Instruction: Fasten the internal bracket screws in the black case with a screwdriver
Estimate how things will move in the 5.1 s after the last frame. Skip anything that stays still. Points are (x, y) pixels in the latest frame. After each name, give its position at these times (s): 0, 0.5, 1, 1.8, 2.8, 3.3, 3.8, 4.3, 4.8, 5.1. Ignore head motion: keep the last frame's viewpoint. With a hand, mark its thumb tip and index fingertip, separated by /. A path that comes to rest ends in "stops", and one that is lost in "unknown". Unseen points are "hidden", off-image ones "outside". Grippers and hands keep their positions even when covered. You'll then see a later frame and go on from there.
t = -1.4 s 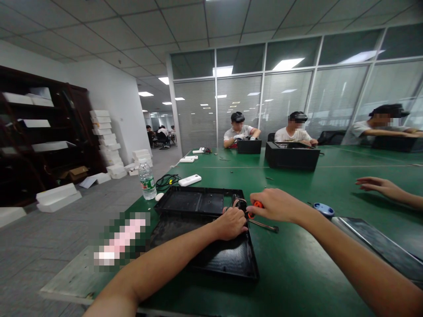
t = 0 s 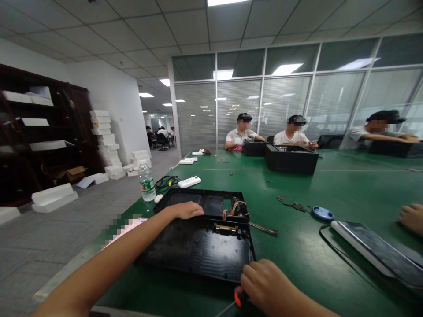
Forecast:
orange-handled screwdriver: (238, 300) (262, 291) (256, 253) (251, 215) (253, 212) (255, 213) (257, 212) (256, 200) (266, 205) (266, 201)
open black hinged case with wires: (200, 226) (207, 223) (210, 213) (218, 226) stops
left hand: (203, 215)/(202, 217) (206, 217)/(205, 211) (203, 243)/(202, 235) (205, 223)/(206, 209) (209, 223)/(207, 225) (253, 227)/(250, 225) stops
right hand: (243, 289)/(248, 292) (258, 275)/(266, 278) unknown

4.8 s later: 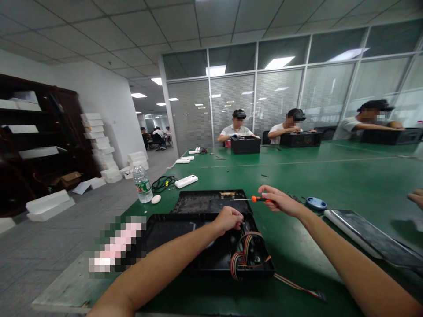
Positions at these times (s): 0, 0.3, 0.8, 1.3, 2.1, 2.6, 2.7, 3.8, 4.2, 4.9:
orange-handled screwdriver: (256, 199) (256, 195) (260, 200) (260, 204) (259, 205) (259, 204) (259, 206) (247, 205) (249, 212) (265, 213)
open black hinged case with wires: (205, 222) (205, 222) (205, 222) (205, 222) (205, 222) (205, 222) (205, 222) (205, 222) (205, 222) (206, 233)
left hand: (243, 221)/(244, 222) (243, 221)/(244, 222) (242, 221)/(243, 223) (244, 221)/(245, 224) (244, 221)/(246, 223) (241, 222)/(245, 223) (241, 222)/(246, 223) (241, 222)/(245, 224) (240, 224)/(244, 224) (202, 231)/(203, 231)
right hand: (263, 195)/(261, 195) (263, 192)/(262, 193) (264, 190)/(267, 193) (262, 191)/(264, 196) (260, 197)/(261, 201) (260, 196)/(262, 200) (259, 197)/(261, 201) (243, 201)/(251, 198) (248, 204)/(263, 209) (251, 217)/(259, 225)

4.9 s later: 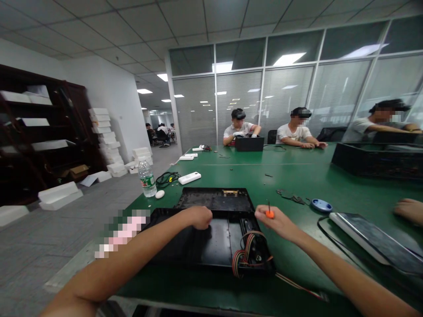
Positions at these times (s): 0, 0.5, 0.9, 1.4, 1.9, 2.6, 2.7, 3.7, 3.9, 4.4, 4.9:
orange-handled screwdriver: (270, 213) (259, 295) (265, 305) (249, 256) (257, 223) (251, 218) (252, 214) (249, 210) (249, 212) (255, 204) (256, 205)
open black hinged case with wires: (210, 229) (209, 221) (208, 223) (204, 209) (199, 216) (203, 223) (205, 222) (203, 216) stops
left hand: (205, 227)/(206, 228) (212, 213)/(210, 213) (205, 214)/(207, 213) (202, 198)/(198, 195) (180, 245)/(178, 245) (190, 241)/(192, 227) (192, 218)/(195, 206) (229, 223)/(228, 225) (232, 225)/(229, 227) (247, 224)/(242, 225) (246, 225)/(244, 226)
right hand: (256, 216)/(263, 224) (249, 280)/(256, 279) (254, 286)/(262, 291) (243, 250)/(250, 253) (251, 215)/(250, 216) (248, 219)/(246, 216) (248, 217)/(246, 216) (247, 213)/(245, 213) (248, 212)/(245, 208) (256, 206)/(256, 202) (257, 207)/(257, 205)

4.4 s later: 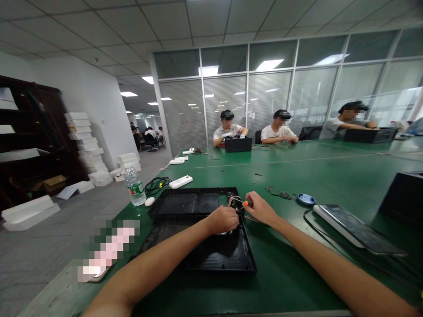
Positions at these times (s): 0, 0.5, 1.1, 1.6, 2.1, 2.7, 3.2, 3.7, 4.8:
orange-handled screwdriver: (246, 203) (247, 204) (249, 202) (247, 206) (247, 207) (248, 206) (247, 207) (249, 206) (266, 201)
right hand: (247, 206)/(246, 202) (248, 206)/(248, 205) (245, 204)/(250, 209) (245, 208)/(250, 213) (245, 209)/(249, 213) (247, 208)/(250, 213) (247, 208)/(251, 212) (248, 208)/(251, 212) (262, 187)/(264, 194)

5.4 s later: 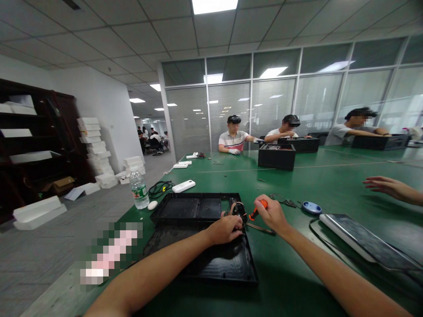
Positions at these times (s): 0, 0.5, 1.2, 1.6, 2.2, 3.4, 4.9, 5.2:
orange-handled screwdriver: (255, 211) (255, 212) (252, 213) (245, 209) (251, 214) (254, 301) (264, 218) (259, 208)
left hand: (241, 236)/(243, 228) (241, 235)/(245, 226) (242, 235)/(245, 229) (241, 234)/(242, 231) (241, 235)/(243, 229) (219, 244)/(222, 244) (186, 290)/(183, 284) unknown
right hand: (256, 203)/(256, 207) (257, 202)/(257, 206) (248, 203)/(257, 210) (241, 209)/(244, 207) (247, 212)/(251, 210) (253, 288)/(248, 284) (261, 210)/(256, 208) (254, 209)/(248, 205)

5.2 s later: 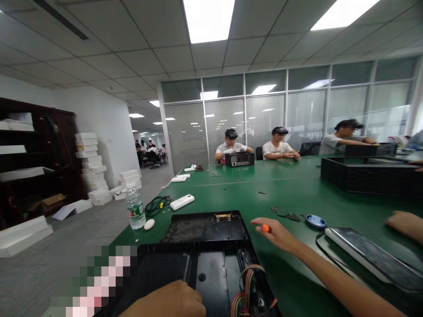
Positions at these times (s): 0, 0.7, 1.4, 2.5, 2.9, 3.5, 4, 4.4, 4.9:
orange-handled screwdriver: (265, 228) (246, 234) (248, 234) (249, 234) (254, 224) (253, 231) (253, 234) stops
right hand: (259, 229)/(253, 224) (247, 238)/(245, 239) (248, 238)/(244, 236) (250, 237)/(246, 236) (250, 226)/(249, 228) (253, 234)/(252, 235) (255, 237)/(253, 239) stops

